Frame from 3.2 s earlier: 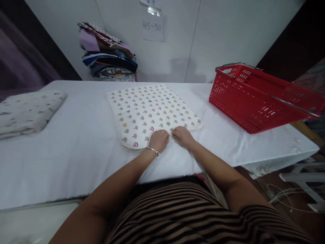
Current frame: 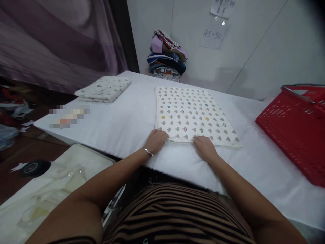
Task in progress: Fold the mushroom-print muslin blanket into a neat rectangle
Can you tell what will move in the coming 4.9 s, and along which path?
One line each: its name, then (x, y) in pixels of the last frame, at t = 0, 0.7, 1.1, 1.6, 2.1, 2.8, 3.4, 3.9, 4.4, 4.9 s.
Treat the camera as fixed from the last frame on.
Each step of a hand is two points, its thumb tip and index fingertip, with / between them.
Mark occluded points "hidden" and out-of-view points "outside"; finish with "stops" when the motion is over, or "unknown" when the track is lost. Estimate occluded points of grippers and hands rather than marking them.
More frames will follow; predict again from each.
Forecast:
left hand: (164, 139)/(169, 138) (161, 140)/(166, 138) (164, 143)/(163, 142) (165, 142)/(165, 142) (165, 144)/(168, 144) (165, 143)/(168, 143) (168, 145)/(167, 146) (167, 144)/(166, 145) (167, 143)/(166, 144) (164, 143)/(165, 142)
right hand: (195, 143)/(193, 143) (182, 144)/(179, 141) (173, 146)/(172, 142) (174, 141)/(173, 144) (173, 142)/(172, 144) (171, 144)/(169, 144) (173, 139)/(171, 141) (171, 142)/(170, 143) (171, 144)/(169, 143) (171, 144)/(167, 141)

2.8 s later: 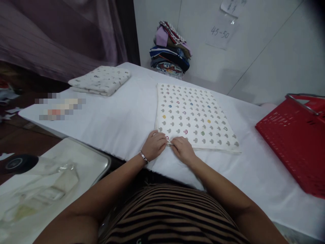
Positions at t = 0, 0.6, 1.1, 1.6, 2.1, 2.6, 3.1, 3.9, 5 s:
left hand: (165, 143)/(168, 144) (169, 145)/(167, 146) (167, 145)/(167, 145) (168, 144)/(166, 144) (165, 143)/(166, 143) (164, 142)/(165, 142) (162, 144)/(164, 143) (162, 142)/(162, 142) (161, 145)/(162, 145)
right hand: (171, 145)/(169, 144) (174, 140)/(172, 142) (172, 143)/(170, 144) (172, 144)/(170, 144) (172, 145)/(168, 142) (168, 146)/(166, 141) (170, 142)/(168, 141) (168, 145)/(166, 144) (163, 148)/(162, 144)

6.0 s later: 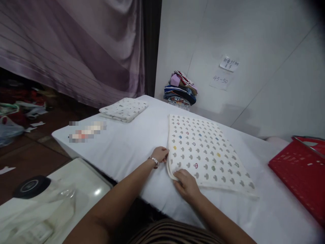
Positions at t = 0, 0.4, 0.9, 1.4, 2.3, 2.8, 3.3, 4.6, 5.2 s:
left hand: (169, 151)/(169, 152) (169, 150)/(170, 155) (172, 148)/(172, 153) (173, 150)/(172, 153) (171, 149)/(171, 152) (172, 149)/(171, 154) (172, 149)/(171, 153) (166, 148)/(166, 148) (168, 140)/(167, 140)

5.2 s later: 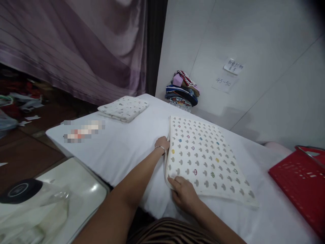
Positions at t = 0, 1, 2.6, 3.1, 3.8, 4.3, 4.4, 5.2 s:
left hand: (168, 143)/(167, 143) (169, 141)/(168, 140) (168, 140)/(167, 136) (168, 145)/(166, 142) (169, 145)/(166, 151) (167, 147)/(164, 148) (167, 148)/(164, 148) (167, 135)/(166, 135)

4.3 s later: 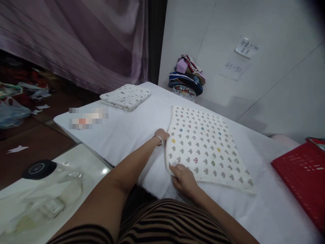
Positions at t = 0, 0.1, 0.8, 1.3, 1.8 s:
left hand: (169, 136)/(166, 137) (169, 137)/(166, 137) (169, 125)/(168, 125) (171, 124)/(169, 124) (171, 122)/(169, 121)

